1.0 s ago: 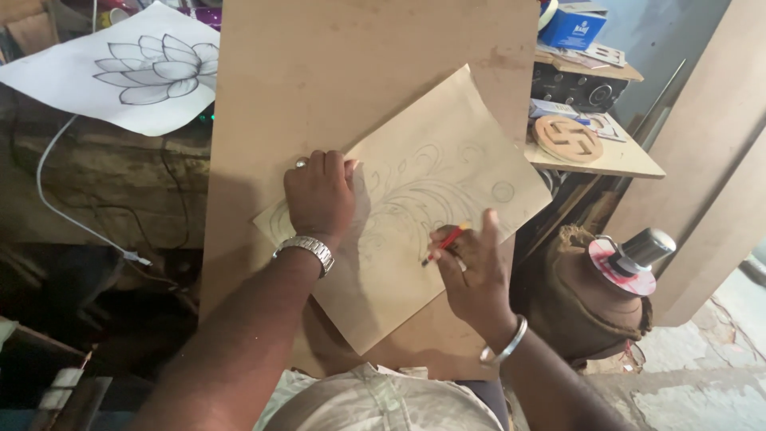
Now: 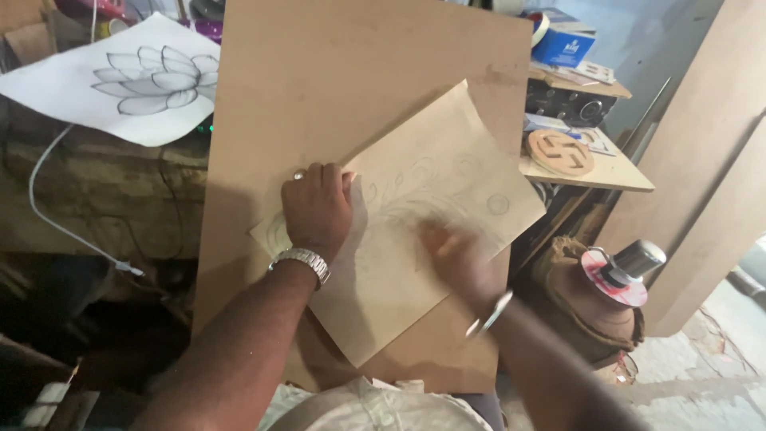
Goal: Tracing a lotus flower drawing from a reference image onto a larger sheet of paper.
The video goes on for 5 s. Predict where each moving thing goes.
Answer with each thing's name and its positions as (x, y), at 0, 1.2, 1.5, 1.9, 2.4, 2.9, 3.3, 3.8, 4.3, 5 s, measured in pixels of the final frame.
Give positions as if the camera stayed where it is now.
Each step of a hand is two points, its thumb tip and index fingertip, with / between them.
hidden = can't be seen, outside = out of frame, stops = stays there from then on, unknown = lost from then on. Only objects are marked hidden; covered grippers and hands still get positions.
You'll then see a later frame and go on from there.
red pencil: (442, 242) (371, 243) (483, 161) (507, 209) (519, 227) (515, 243) (518, 256) (523, 258) (454, 317) (475, 215)
right hand: (434, 233)/(434, 230) (385, 224)/(380, 214) (461, 171)/(457, 165) (474, 227)/(472, 218) (500, 239)/(495, 237) (495, 258)/(492, 253) (504, 264)/(497, 257) (512, 260)/(506, 254) (456, 285)/(447, 274) (448, 228)/(447, 223)

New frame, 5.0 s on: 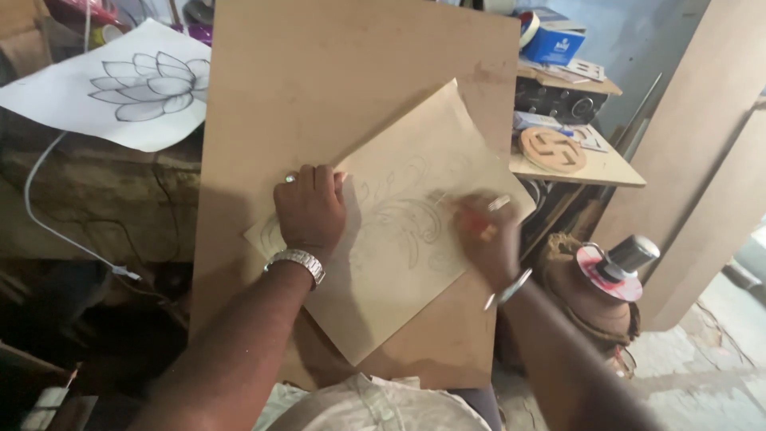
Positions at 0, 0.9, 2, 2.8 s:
red pencil: (470, 217) (472, 148) (518, 248) (549, 237)
tan paper sheet with floral pencil sketch: (390, 223) (390, 223) (403, 243) (457, 292)
left hand: (342, 179)/(328, 182) (342, 181)/(330, 183) (341, 185)/(327, 184) (399, 269)/(399, 254)
right hand: (444, 230)/(443, 225) (455, 158)/(449, 147) (511, 249)/(506, 233) (508, 224)/(542, 197)

